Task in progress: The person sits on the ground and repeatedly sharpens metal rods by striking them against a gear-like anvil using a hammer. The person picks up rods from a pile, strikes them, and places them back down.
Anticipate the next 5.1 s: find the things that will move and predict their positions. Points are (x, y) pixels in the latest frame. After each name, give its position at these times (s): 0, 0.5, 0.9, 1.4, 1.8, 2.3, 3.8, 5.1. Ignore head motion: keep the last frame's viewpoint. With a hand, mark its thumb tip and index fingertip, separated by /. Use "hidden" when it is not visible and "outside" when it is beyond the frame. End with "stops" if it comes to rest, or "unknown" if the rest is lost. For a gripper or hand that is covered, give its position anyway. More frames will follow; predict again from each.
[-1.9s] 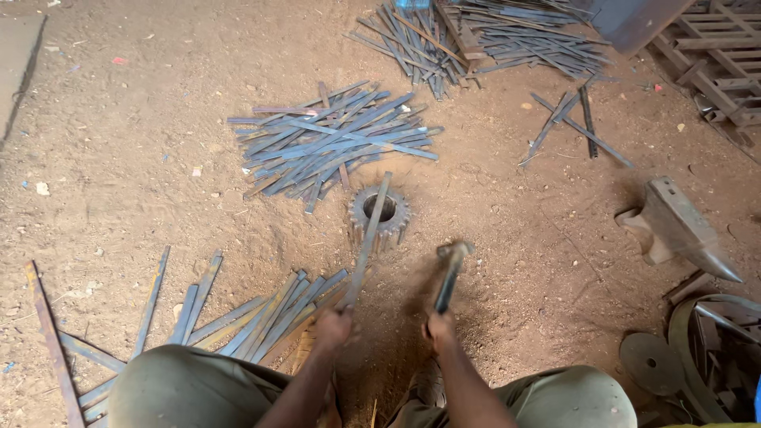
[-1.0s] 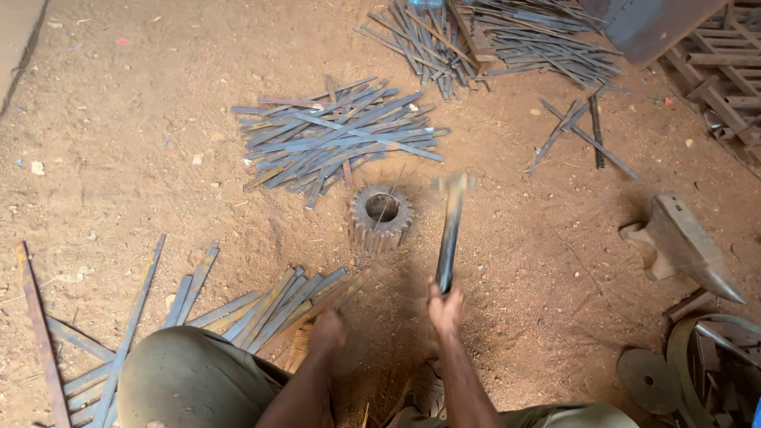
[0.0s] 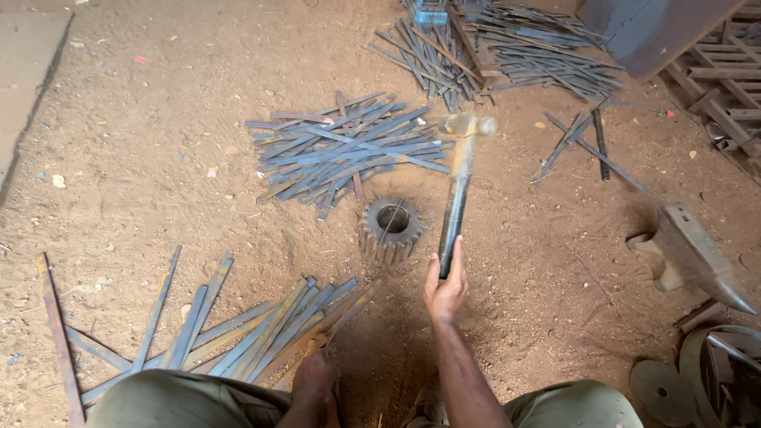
ball-peen hammer: (458, 190) (445, 261) (464, 315) (446, 319) (450, 330) (455, 322) (468, 333) (447, 252)
flat grey metal strip: (371, 269) (363, 270) (371, 171) hidden hidden hidden hidden hidden
flat blue-grey metal strip: hidden hidden hidden hidden hidden (229, 410) (390, 255) (391, 244)
left hand: (328, 351)/(325, 361) (337, 345)/(323, 351) (318, 190)/(307, 199) (191, 368)/(152, 357) outside outside (385, 282)/(403, 292) (363, 307)/(358, 322)
right hand: (438, 256)/(460, 239) (428, 303)/(447, 288) (451, 336)/(463, 328) (413, 347)/(422, 363) (392, 347)/(403, 356) (400, 347)/(411, 347) (447, 355)/(453, 364) (435, 291)/(436, 291)

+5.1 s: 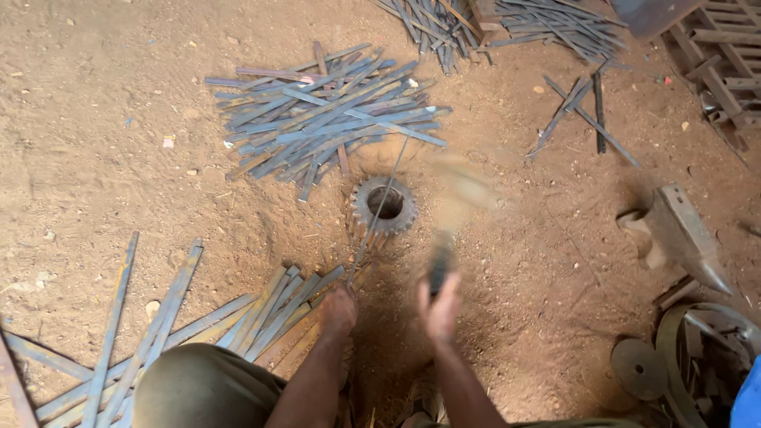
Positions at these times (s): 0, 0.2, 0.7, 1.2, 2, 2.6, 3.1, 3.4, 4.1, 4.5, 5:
ball-peen hammer: (449, 232) (439, 211) (569, 181) (520, 120) (452, 202) (424, 224) (439, 283) (439, 283) (430, 285) (431, 291) (438, 294)
flat blue-grey metal strip: (378, 214) (378, 218) (374, 222) (370, 239) (361, 239) (358, 242) (390, 260) (419, 256) (365, 228) (386, 189) (382, 200)
left hand: (349, 284)/(343, 298) (348, 285)/(339, 296) (348, 299)/(343, 308) (342, 310)/(339, 314) (331, 315)/(316, 325) (333, 314)/(318, 321) (404, 345)/(399, 345) (334, 230)/(333, 197) (365, 265)/(363, 276) (385, 206)/(394, 208) (388, 239)/(398, 235)
right hand: (433, 272)/(432, 271) (436, 276)/(438, 269) (457, 225)/(461, 225) (465, 221)/(471, 213) (434, 257)/(440, 249) (422, 271)/(437, 266) (395, 286)/(395, 288) (427, 282)/(445, 280) (404, 335)/(424, 315) (403, 338)/(425, 327) (418, 316)/(418, 318)

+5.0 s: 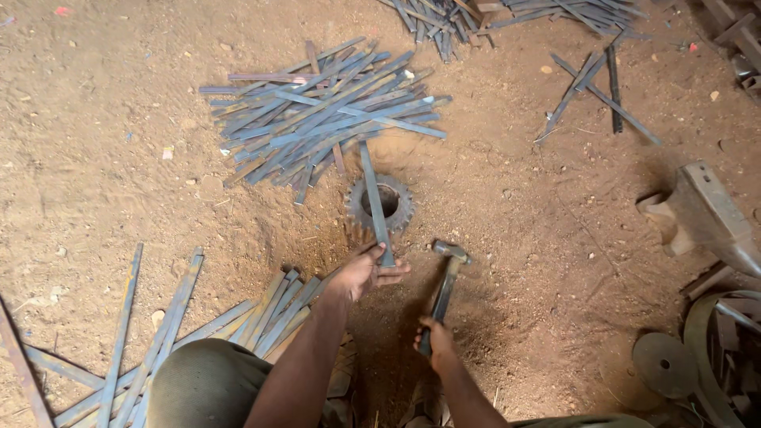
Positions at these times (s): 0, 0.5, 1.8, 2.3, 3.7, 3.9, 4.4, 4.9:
ball-peen hammer: (441, 297) (457, 266) (442, 276) (446, 307) (413, 222) (462, 218) (431, 215) (429, 169)
flat blue-grey metal strip: (375, 204) (404, 215) (384, 193) (381, 212) (383, 231) (378, 235) (374, 253) (364, 251)
left hand: (381, 245)/(393, 240) (388, 266)/(396, 274) (368, 256)/(373, 277) (379, 227)/(399, 252) (361, 300)/(362, 310) (357, 308)/(360, 327) (354, 323)/(356, 340) (346, 330)/(347, 349)
right hand: (421, 321)/(421, 322) (440, 307)/(445, 299) (438, 321)/(462, 300) (430, 331)/(444, 324) (417, 264)/(419, 269) (451, 267)/(443, 274) (421, 274)/(437, 257) (418, 232)/(436, 220)

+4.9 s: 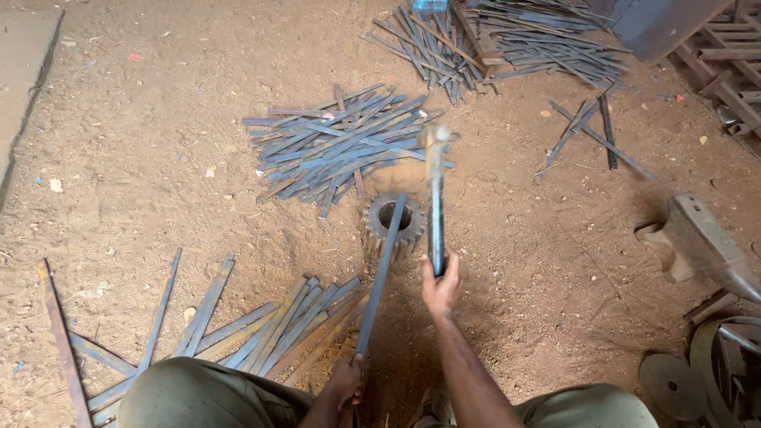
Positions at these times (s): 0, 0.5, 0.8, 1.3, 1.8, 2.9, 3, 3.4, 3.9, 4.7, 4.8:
ball-peen hammer: (436, 200) (445, 277) (466, 315) (466, 315) (466, 315) (445, 320) (448, 317) (435, 247) (422, 235) (430, 308) (429, 305)
flat blue-grey metal strip: (380, 278) (372, 274) (360, 247) (385, 202) (412, 218) (380, 243) (384, 241) (394, 239) (405, 233) (396, 222) (393, 216)
left hand: (361, 352)/(362, 371) (352, 342)/(346, 361) (329, 294)/(297, 303) (356, 250)/(321, 232) (404, 317)/(407, 353) (371, 301)/(372, 314) (368, 300)/(372, 312) (373, 297)/(368, 312) (381, 304)/(376, 316) (386, 242)/(407, 272) (386, 235)/(407, 262)
right hand: (428, 256)/(444, 246) (427, 315)/(441, 315) (425, 293)/(433, 265) (392, 282)/(389, 285) (417, 268)/(426, 245) (417, 332)/(414, 342) (422, 330)/(416, 338) (417, 299)/(427, 296) (411, 290)/(415, 285) (415, 348)/(422, 355) (417, 348)/(426, 351)

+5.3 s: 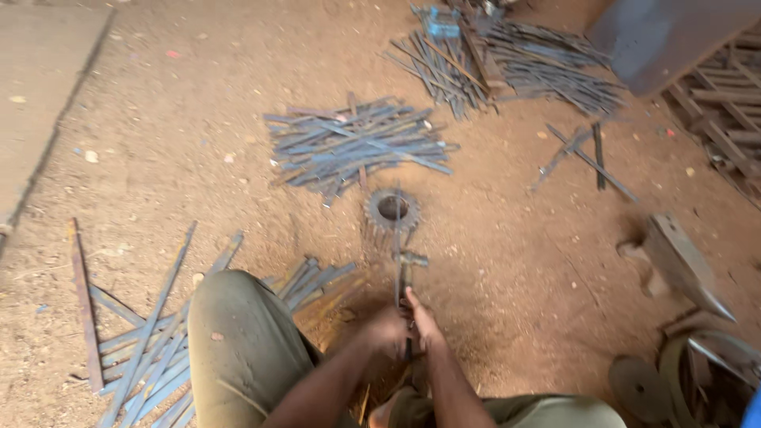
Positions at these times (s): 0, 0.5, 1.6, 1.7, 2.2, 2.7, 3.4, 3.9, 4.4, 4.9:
ball-peen hammer: (408, 292) (408, 292) (408, 292) (408, 292) (408, 292) (403, 292) (420, 305) (409, 303) (449, 272) (533, 169)
flat blue-grey metal strip: (398, 262) (413, 196) (392, 123) stops
rust-streaked flat metal strip: hidden hidden (251, 332) (251, 332) (243, 332) (208, 220) (397, 239) (412, 214) (399, 233) (395, 251)
left hand: (412, 320)/(414, 335) (246, 297)/(239, 282) (194, 411)/(172, 407) (190, 414)/(173, 413) (189, 412)/(190, 424) (174, 270)/(163, 289) (399, 260)/(405, 270) (417, 202)/(432, 214) (377, 300)/(368, 292) (364, 331)/(360, 318)
right hand: (400, 299)/(406, 306) (396, 202)/(406, 197) (417, 346)/(429, 342) (416, 351)/(429, 347) (424, 350)/(432, 343) (400, 315)/(408, 308) (423, 329)/(437, 315) (402, 354)/(421, 338) (433, 307)/(436, 317) (473, 214)/(465, 219)

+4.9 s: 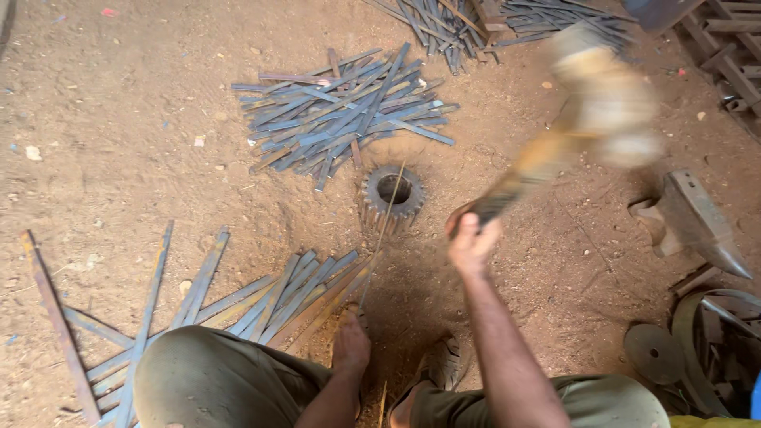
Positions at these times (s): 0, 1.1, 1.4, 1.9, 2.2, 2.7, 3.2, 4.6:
ball-peen hammer: (541, 160) (464, 322) (464, 322) (464, 322) (453, 301) (452, 305) (464, 300) (471, 142)
rust-streaked flat metal strip: (382, 238) (427, 186) (460, 230) (391, 201) (366, 233) (412, 209) (386, 208) (377, 243)
left hand: (354, 331)/(349, 316) (416, 285)/(414, 289) (360, 193)/(382, 151) (343, 257)/(336, 258) (355, 263)/(363, 275) (415, 212)/(435, 219) (366, 261)/(361, 263) (353, 314)/(350, 329)
right hand: (470, 217)/(460, 220) (414, 259)/(424, 249) (469, 257)/(473, 254) (483, 249)/(491, 245) (427, 304)/(441, 301) (426, 319)/(434, 323) (444, 304)/(445, 310) (443, 226)/(437, 226)

